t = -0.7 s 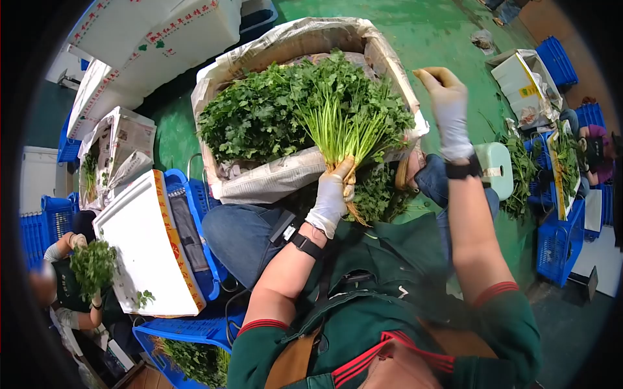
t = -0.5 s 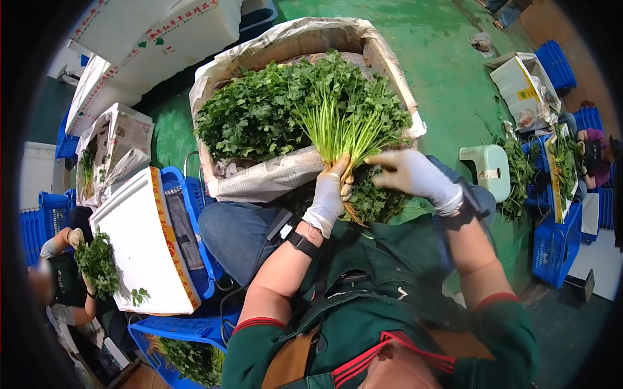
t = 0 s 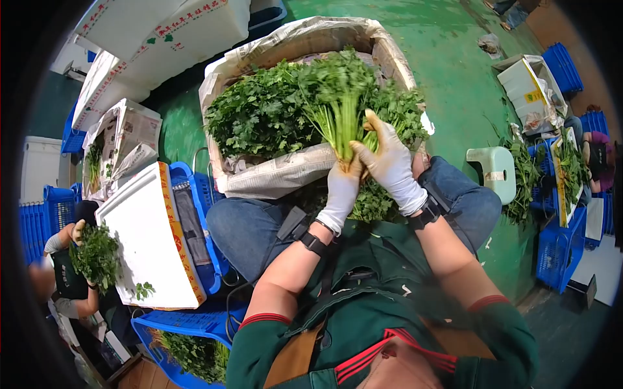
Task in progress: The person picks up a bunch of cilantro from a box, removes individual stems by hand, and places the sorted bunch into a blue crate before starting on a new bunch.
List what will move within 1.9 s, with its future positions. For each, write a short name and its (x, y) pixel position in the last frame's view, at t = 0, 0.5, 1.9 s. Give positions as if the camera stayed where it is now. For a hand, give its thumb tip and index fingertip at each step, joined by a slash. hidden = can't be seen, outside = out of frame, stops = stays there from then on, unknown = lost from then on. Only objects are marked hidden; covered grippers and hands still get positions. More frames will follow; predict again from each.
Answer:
left hand: (359, 156)/(357, 154) (354, 153)/(363, 170) (368, 156)/(356, 165)
right hand: (355, 147)/(371, 113) (371, 145)/(390, 129) (361, 133)/(374, 135)

